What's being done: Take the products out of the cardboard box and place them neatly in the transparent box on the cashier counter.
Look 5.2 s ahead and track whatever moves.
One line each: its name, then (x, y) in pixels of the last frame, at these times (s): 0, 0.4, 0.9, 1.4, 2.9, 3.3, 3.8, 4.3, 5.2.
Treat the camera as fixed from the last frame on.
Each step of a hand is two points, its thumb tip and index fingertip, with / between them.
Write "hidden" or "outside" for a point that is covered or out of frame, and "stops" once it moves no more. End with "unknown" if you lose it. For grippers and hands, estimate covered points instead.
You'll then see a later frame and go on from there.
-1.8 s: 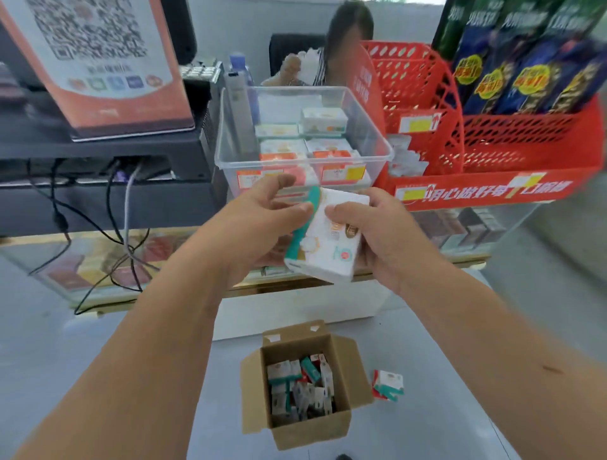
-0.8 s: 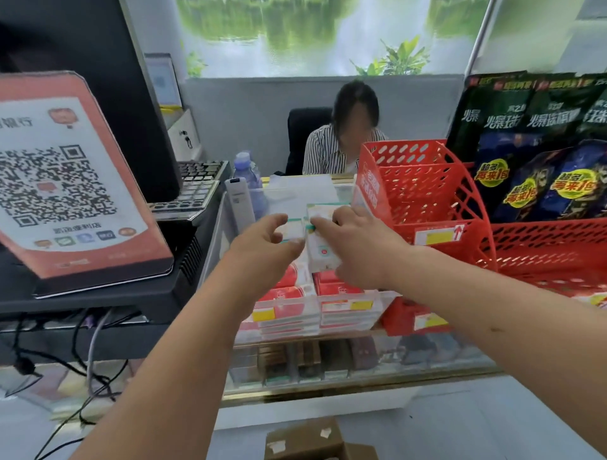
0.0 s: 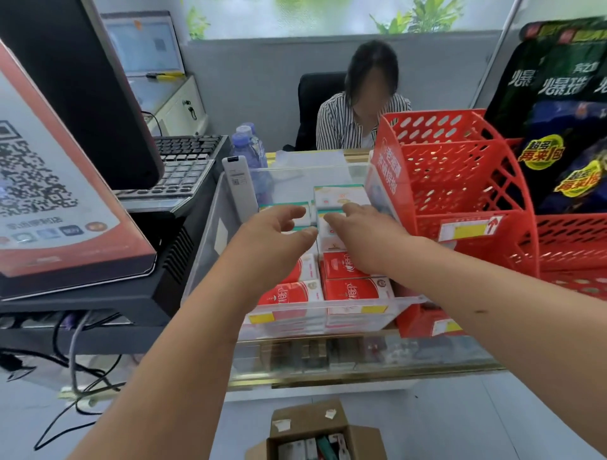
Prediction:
white and teal tissue pack: (334, 230) (351, 226) stops
white and teal tissue pack: hidden hidden hidden hidden hidden outside outside outside (313, 291)
left hand: (317, 225)/(309, 204) (316, 281)/(312, 246) outside/(303, 420) outside outside outside outside outside (320, 245)/(335, 230)
right hand: (356, 243)/(333, 225) (346, 289)/(321, 264) outside/(331, 439) outside outside outside outside outside (353, 316)/(346, 278)

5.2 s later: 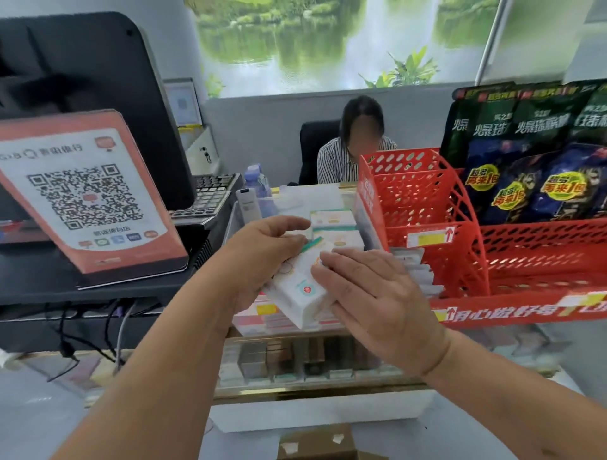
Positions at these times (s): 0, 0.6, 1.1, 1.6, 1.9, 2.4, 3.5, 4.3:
white and teal tissue pack: (303, 280) (280, 230) (283, 225) (288, 223) stops
left hand: (305, 240)/(315, 230) (263, 220)/(273, 218) (279, 233)/(290, 229) (276, 238)/(290, 227) (274, 264)/(285, 245) (312, 409)/(318, 380) outside outside
right hand: (327, 286)/(322, 261) (292, 245)/(289, 236) (288, 236)/(283, 227) (300, 248)/(288, 228) (302, 277)/(297, 266) (338, 406)/(332, 389) outside outside

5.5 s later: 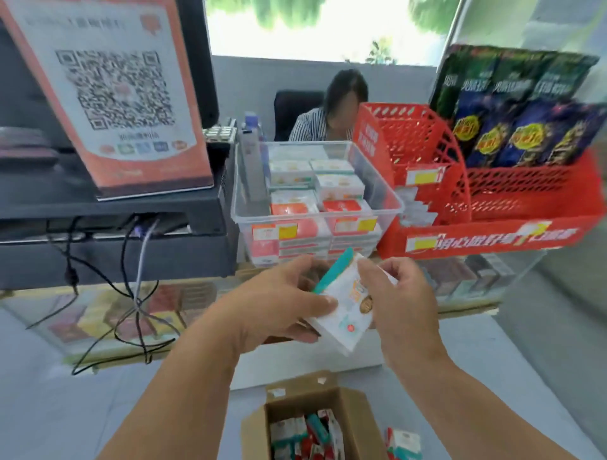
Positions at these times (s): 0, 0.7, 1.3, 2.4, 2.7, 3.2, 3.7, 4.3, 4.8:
white and teal tissue pack: (349, 300) (323, 197) (289, 184) (296, 184) stops
left hand: (336, 307)/(340, 278) (317, 167)/(319, 175) (290, 173)/(292, 170) (322, 188)/(315, 177) (320, 228)/(316, 215) (316, 360)/(311, 343) (299, 417)/(300, 406) (302, 433)/(300, 420) (303, 430)/(301, 417)
right hand: (362, 260)/(371, 271) (326, 216)/(317, 153) (290, 187)/(282, 170) (329, 200)/(318, 183) (355, 243)/(343, 226) (353, 384)/(346, 380) (326, 424)/(327, 427) (312, 440)/(310, 428) (313, 437)/(313, 433)

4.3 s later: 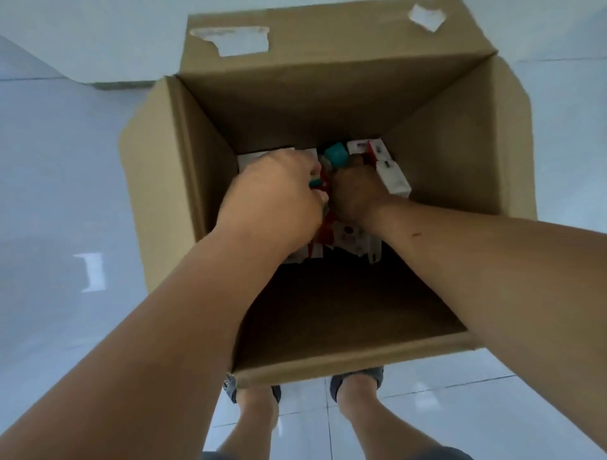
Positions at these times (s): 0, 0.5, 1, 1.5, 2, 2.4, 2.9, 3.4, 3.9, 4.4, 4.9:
right hand: (331, 192)/(329, 170) (340, 188)/(339, 181) unknown

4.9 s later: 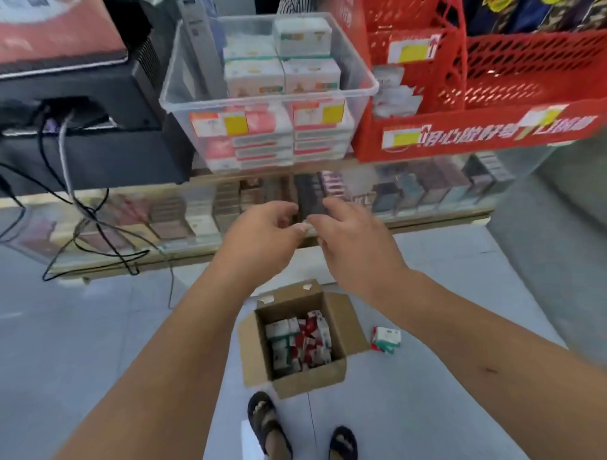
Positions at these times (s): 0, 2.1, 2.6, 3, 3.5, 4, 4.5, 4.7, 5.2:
white and teal tissue pack: (277, 330) (286, 327) (288, 306) (282, 252) (273, 181) (294, 52) (285, 48) (262, 44) (237, 29)
left hand: (307, 217)/(306, 200) (288, 326)/(289, 319) (280, 305)/(277, 290) (269, 253)/(271, 223) (260, 125)/(268, 113) (265, 43)/(253, 29) (281, 26)/(261, 14) (248, 8)/outside (227, 12)/(221, 6)
right hand: (331, 241)/(315, 221) (291, 333)/(290, 328) (303, 327)/(299, 293) (296, 285)/(300, 231) (255, 136)/(259, 89) (319, 34)/(322, 9) (294, 75)/outside (271, 66)/(245, 3) (249, 64)/(227, 30)

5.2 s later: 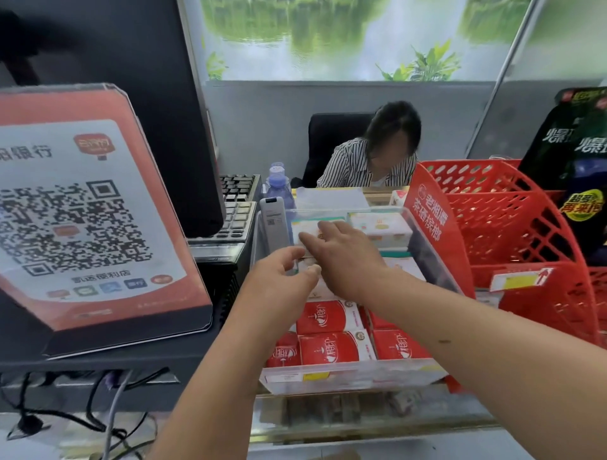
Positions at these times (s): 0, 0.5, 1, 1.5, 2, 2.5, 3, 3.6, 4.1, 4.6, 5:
left hand: (322, 263)/(312, 242) (328, 262)/(316, 242) (336, 311)/(328, 280) outside outside outside outside outside outside outside outside
right hand: (324, 266)/(305, 234) (325, 263)/(309, 223) (366, 335)/(348, 300) outside outside outside outside outside outside outside outside

